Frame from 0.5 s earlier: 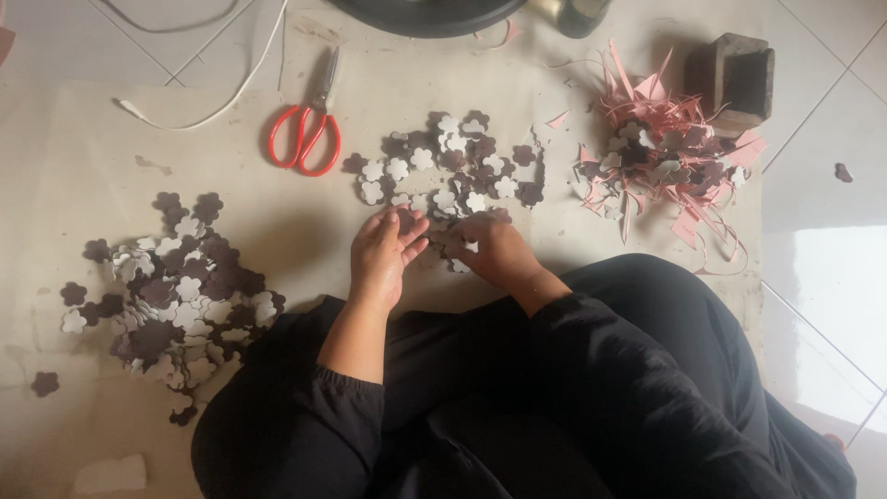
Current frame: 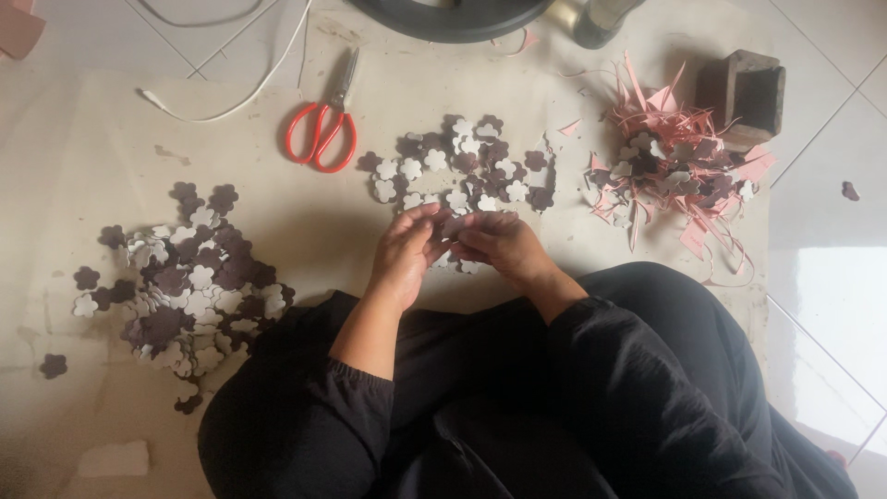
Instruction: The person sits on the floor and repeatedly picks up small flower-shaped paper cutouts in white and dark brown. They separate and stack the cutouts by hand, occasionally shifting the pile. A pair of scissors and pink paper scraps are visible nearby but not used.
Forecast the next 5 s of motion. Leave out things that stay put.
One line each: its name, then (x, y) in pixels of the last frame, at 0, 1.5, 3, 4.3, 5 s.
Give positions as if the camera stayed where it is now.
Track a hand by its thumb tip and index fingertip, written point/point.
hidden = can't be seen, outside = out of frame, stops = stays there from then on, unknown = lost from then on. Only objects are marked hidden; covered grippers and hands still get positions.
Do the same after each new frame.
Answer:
small stack of dark brown paper flowers: (439, 222) (435, 238) hidden hidden (422, 248)
left hand: (427, 218)/(435, 209) (437, 216)/(437, 218) (453, 226)/(457, 230) (445, 224)/(452, 224) (429, 221)/(439, 229)
right hand: (465, 232)/(453, 228) (471, 235)/(463, 228) (454, 235)/(453, 234) (467, 232)/(466, 227) (462, 210)/(454, 218)

